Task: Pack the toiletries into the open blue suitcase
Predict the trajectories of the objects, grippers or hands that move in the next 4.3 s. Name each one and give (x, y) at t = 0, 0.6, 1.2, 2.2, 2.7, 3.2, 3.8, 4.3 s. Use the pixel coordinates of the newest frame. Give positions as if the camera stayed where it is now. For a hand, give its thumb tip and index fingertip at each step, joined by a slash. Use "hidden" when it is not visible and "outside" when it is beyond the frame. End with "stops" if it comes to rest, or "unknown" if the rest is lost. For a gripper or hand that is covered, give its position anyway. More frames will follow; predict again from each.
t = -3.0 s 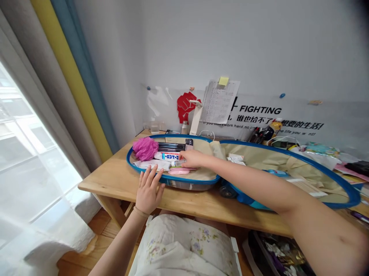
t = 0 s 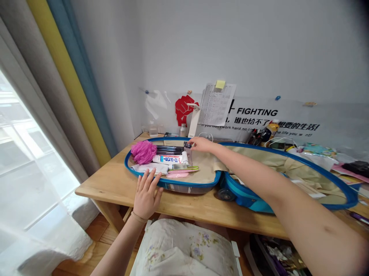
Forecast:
white squeeze tube: hidden (233, 165) (207, 139) (159, 163) stops
cream cosmetic bottle: (238, 170) (238, 170) (238, 170) (238, 170) (238, 170) (236, 169) (197, 140) (166, 150)
right hand: (191, 149)/(187, 144) (238, 169)/(230, 166) (207, 141)/(202, 136) (162, 151)/(166, 148) (234, 156)/(233, 156) (238, 161)/(240, 161) (199, 144)/(198, 143) (167, 152)/(169, 151)

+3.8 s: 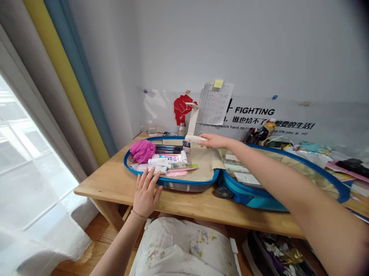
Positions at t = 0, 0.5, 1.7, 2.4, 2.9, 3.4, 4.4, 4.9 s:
cream cosmetic bottle: (195, 140) (165, 150) stops
small white and peach box: (232, 157) (232, 157) (232, 157) (231, 158) (218, 139) (186, 156) stops
slim white bottle: (235, 167) (235, 167) (235, 167) (235, 167) (235, 167) (235, 167) (235, 167) (211, 159)
right hand: (198, 143)/(197, 142) (166, 152)/(168, 150) (211, 137)/(211, 140) (234, 161)/(230, 159) (221, 141)/(220, 140) (188, 156)/(186, 155) (230, 161)/(231, 161) unknown

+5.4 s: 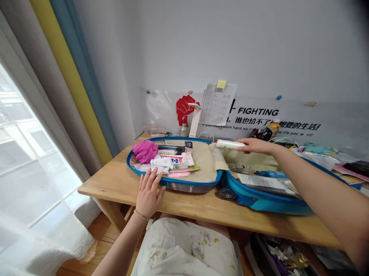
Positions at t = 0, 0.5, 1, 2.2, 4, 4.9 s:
slim white bottle: (193, 153) (169, 146) (172, 149) stops
long white carton: (261, 182) (261, 182) (261, 182) (261, 165) (166, 142) (166, 142)
green patterned tube: (239, 168) (239, 168) (239, 168) (239, 168) hidden (238, 160)

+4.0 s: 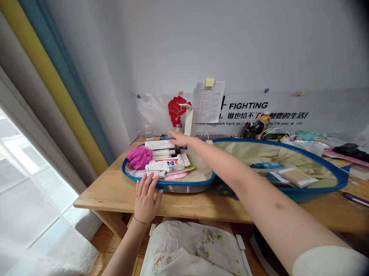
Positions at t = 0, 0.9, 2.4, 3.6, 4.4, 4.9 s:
green patterned tube: hidden (232, 155) (161, 156) stops
black cylindrical brush case: hidden hidden hidden (182, 158) (162, 169) (164, 174)
left hand: (159, 188)/(158, 173) (160, 188)/(159, 173) (160, 188)/(158, 174) (160, 188)/(157, 173) (158, 172)/(160, 163) (156, 177)/(158, 166)
right hand: (169, 141)/(169, 136) (236, 159)/(236, 157) (206, 136)/(205, 136) (191, 161)/(187, 153) (164, 173)/(161, 165) (262, 157)/(254, 156)

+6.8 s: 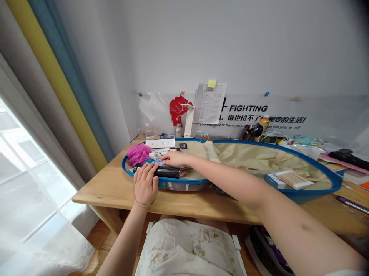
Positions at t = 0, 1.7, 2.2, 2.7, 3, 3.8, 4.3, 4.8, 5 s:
small gold hair clip: (244, 169) (244, 169) (244, 169) (239, 163) (239, 160) (191, 155) (193, 157) (192, 155) (191, 159)

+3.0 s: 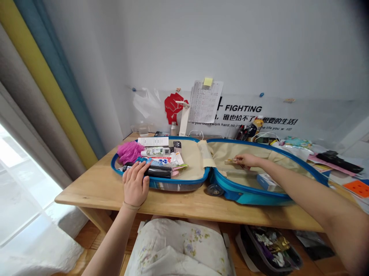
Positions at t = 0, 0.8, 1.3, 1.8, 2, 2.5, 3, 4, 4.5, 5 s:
small gold hair clip: (232, 161) (183, 154) (186, 156) (185, 155) (184, 158) (184, 158) (184, 158) hidden hidden hidden
pack of cotton swabs: (287, 180) (287, 180) (287, 180) (287, 180) (286, 180) (284, 180) (261, 157) (173, 164) stops
blue and white box: (268, 182) (268, 182) (268, 182) (268, 182) (268, 182) (268, 182) (268, 182) (270, 182) (271, 182) (230, 171)
right hand: (231, 162)/(234, 163) (189, 155)/(185, 158) (183, 155)/(186, 155) (180, 153)/(182, 153) (201, 140)/(199, 139) (279, 184)/(271, 175) (256, 160)/(256, 151) (186, 154)/(181, 150) (277, 186)/(268, 178) unknown

